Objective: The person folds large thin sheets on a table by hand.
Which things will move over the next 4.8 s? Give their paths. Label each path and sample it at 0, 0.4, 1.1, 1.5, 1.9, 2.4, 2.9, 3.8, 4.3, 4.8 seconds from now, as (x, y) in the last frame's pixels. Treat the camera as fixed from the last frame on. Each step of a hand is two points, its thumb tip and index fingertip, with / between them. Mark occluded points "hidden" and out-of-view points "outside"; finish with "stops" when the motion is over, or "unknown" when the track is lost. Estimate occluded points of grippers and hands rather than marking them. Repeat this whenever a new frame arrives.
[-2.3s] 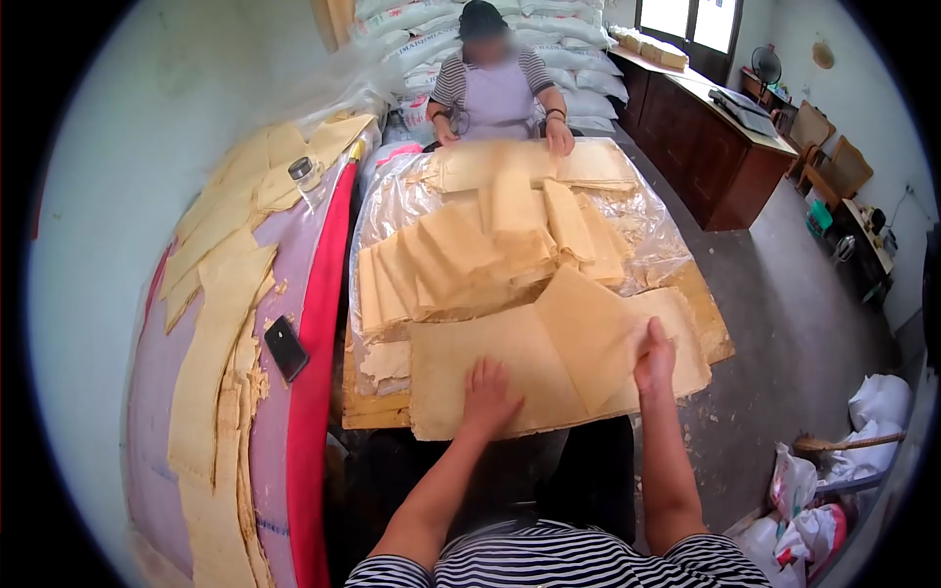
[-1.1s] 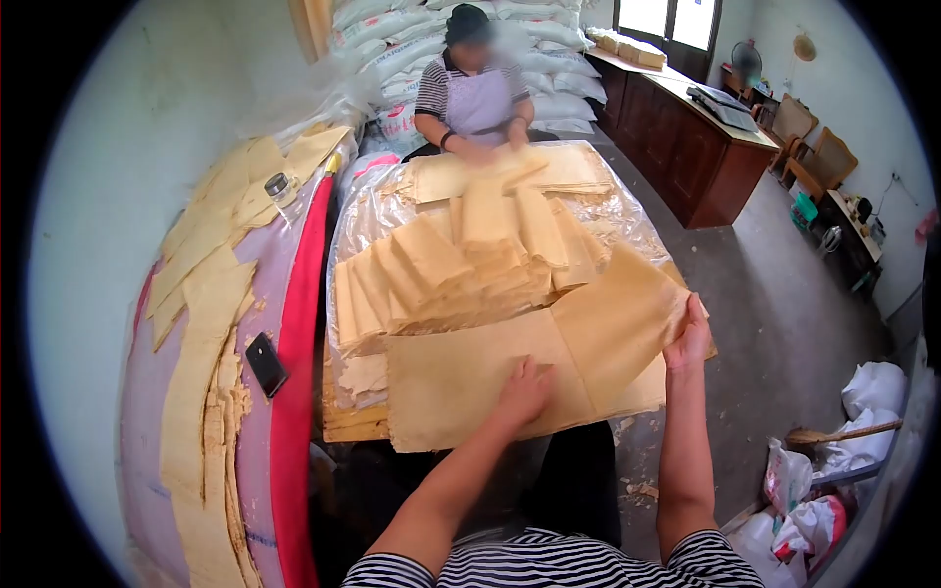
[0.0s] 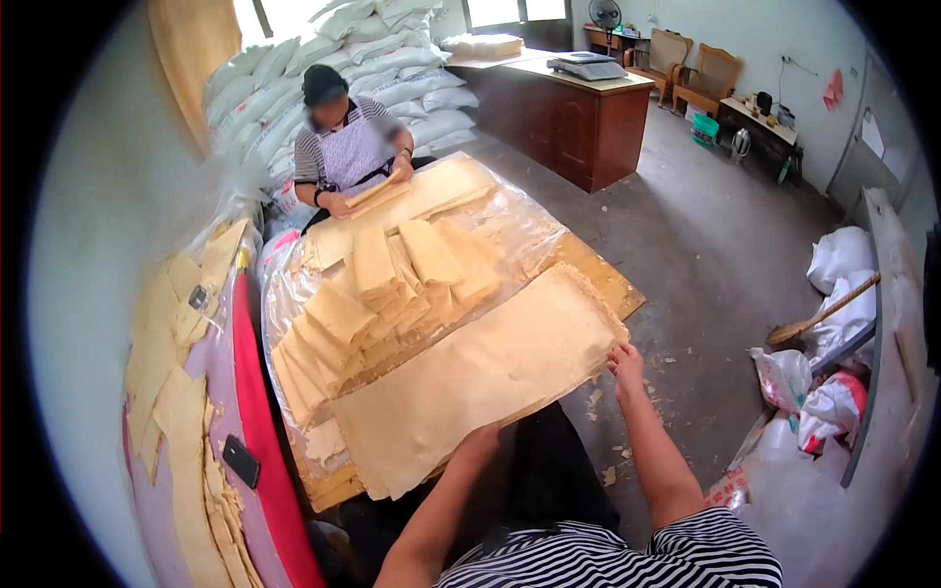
large thin tan sheet: (482, 375) (472, 377) (474, 377) (485, 366) (494, 362) (499, 339) (457, 324) (423, 389) (448, 391) (423, 412)
left hand: (493, 433)/(499, 426) (487, 439)/(494, 431) (572, 378)/(568, 356) (578, 360)/(572, 349) (556, 337)/(549, 339) (534, 355)/(523, 354) (468, 343)/(465, 335) (545, 370)/(541, 349) (453, 459)/(458, 427) (403, 484)/(398, 462)
right hand: (615, 347)/(614, 341) (615, 341)/(617, 335) (609, 325)/(611, 329) (608, 332)/(599, 330) (563, 351)/(570, 332) (544, 345)/(547, 322) (527, 346)/(533, 321) (525, 366)/(539, 329) (559, 340)/(561, 320) (462, 449)/(439, 434)

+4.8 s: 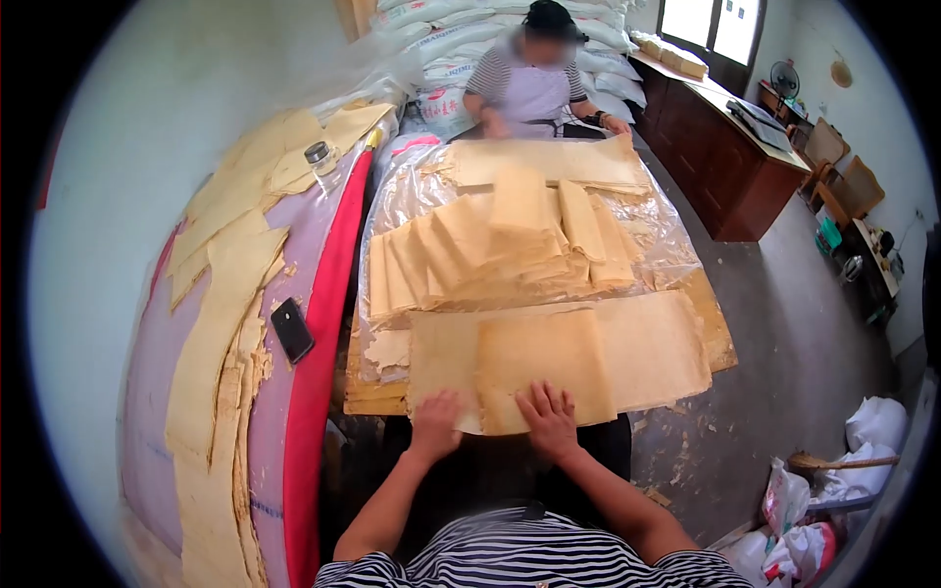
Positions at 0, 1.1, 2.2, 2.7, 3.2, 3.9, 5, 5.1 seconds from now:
large thin tan sheet: (518, 367) (566, 378) (599, 360) (597, 356) (585, 372) stops
left hand: (460, 427)/(467, 404) (516, 449)/(516, 427) (560, 343)/(552, 341) (579, 365)/(571, 324) (540, 417)/(545, 406) (581, 412)/(596, 383) (561, 360)/(562, 344) (576, 379)/(582, 359)
right hand: (535, 419)/(523, 396) (594, 422)/(587, 410) (633, 391)/(634, 404) (633, 387)/(635, 391) (627, 430)/(623, 419) (621, 397)/(629, 394) (617, 361)/(627, 348) (616, 362)/(628, 342)

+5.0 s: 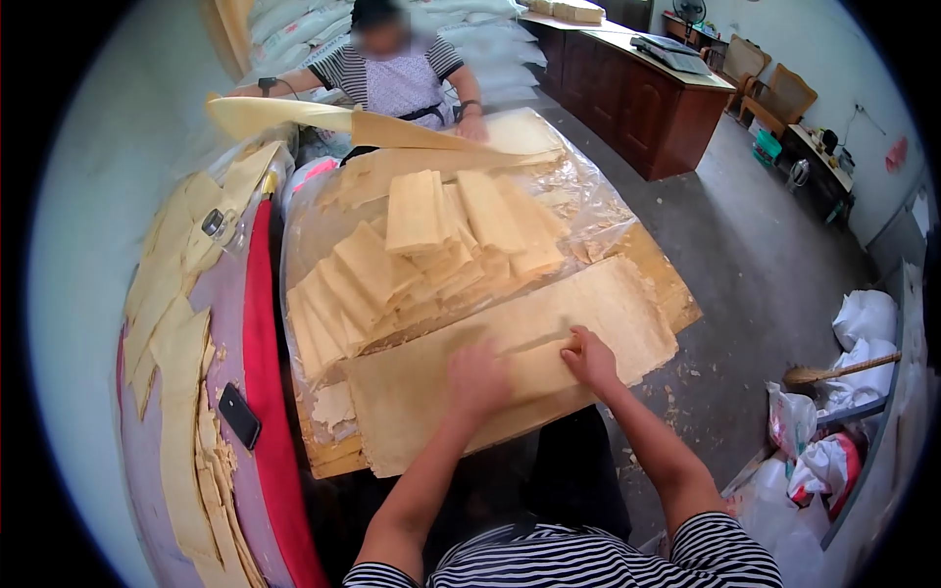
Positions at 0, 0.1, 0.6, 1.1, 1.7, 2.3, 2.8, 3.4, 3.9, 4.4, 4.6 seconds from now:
large thin tan sheet: (529, 373) (533, 374) (514, 379) (499, 379) (307, 331) stops
large thin tan sheet: (522, 331) (522, 331) (522, 331) (522, 331) (522, 331) (522, 331) (506, 356) stops
left hand: (502, 373)/(499, 355) (524, 387)/(526, 365) (494, 370)/(489, 355) (470, 404)/(466, 389) (315, 351)/(306, 347) (374, 458)/(364, 450) (380, 455)/(373, 444) (385, 451)/(375, 446) (378, 455)/(368, 444) (389, 449)/(382, 452) (393, 451)/(387, 456)
right hand: (565, 355)/(573, 337) (564, 356)/(572, 331) (538, 383)/(544, 346) (554, 369)/(565, 338) (553, 369)/(558, 344) (439, 461)/(431, 426) (403, 470)/(400, 449) (399, 436)/(402, 434) (407, 420)/(410, 424) (395, 423)/(396, 428) (389, 436)/(390, 442)

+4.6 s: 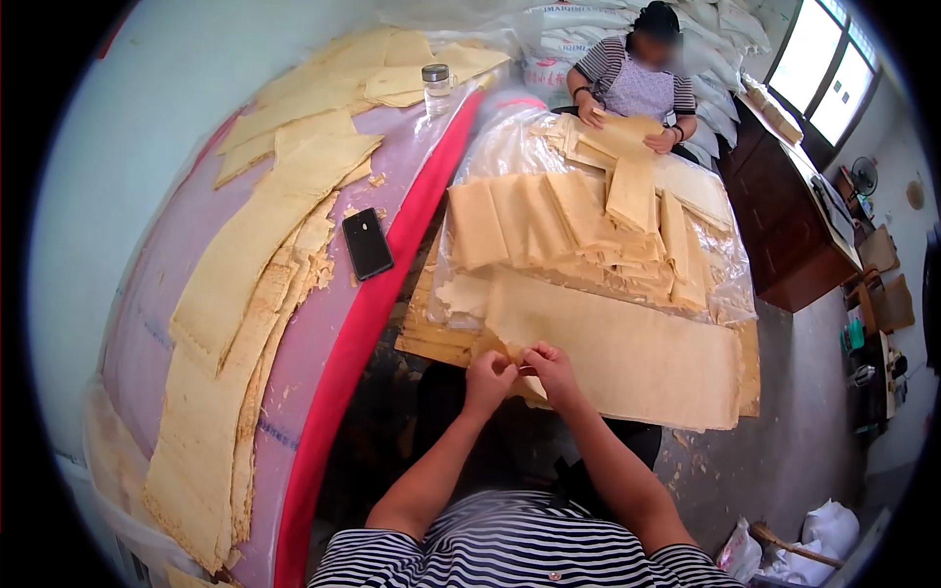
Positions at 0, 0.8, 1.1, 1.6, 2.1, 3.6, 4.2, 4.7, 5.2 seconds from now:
large thin tan sheet: (615, 350) (611, 351) (610, 348) (613, 347) (615, 346) (625, 345) (625, 351) (636, 357) (691, 362)
left hand: (517, 366)/(505, 367) (502, 356)/(497, 342) (498, 350)/(493, 340) (492, 348)/(491, 346) (505, 358)/(505, 335) (525, 351)/(521, 331) (535, 329)/(536, 300) (557, 345)/(553, 311) (589, 394)/(599, 365)
right hand: (525, 351)/(522, 357) (528, 345)/(528, 353) (525, 345)/(526, 353) (541, 344)/(539, 353) (547, 335)/(544, 341) (589, 338)/(581, 338) (583, 354)/(581, 348) (647, 380)/(640, 372) (582, 333)/(590, 326)

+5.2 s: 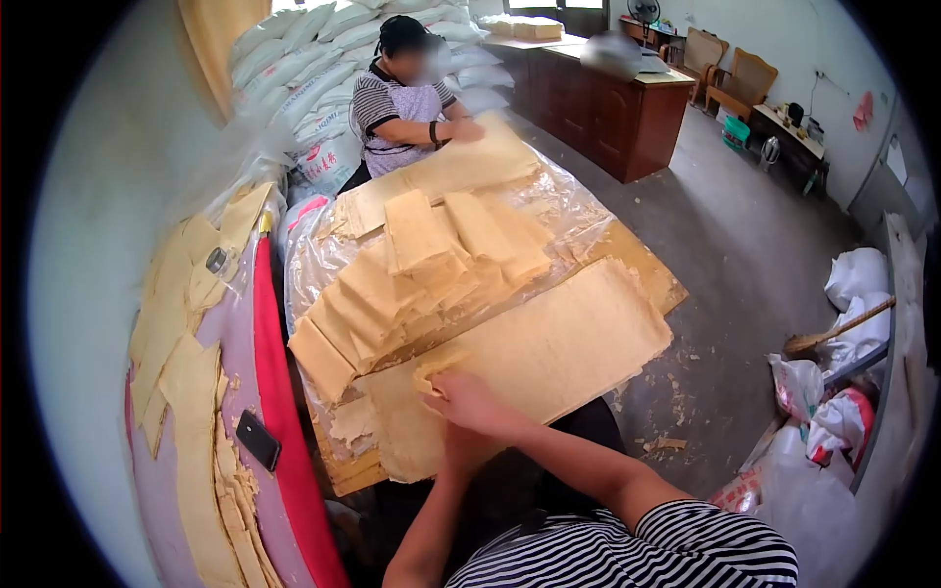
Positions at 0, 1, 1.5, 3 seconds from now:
left hand: (495, 426)/(483, 398) (479, 406)/(486, 402) (530, 429)/(530, 416) (537, 402)/(534, 403)
right hand: (424, 402)/(433, 386) (535, 444)/(529, 430) (542, 427)/(538, 417) (590, 390)/(593, 385)

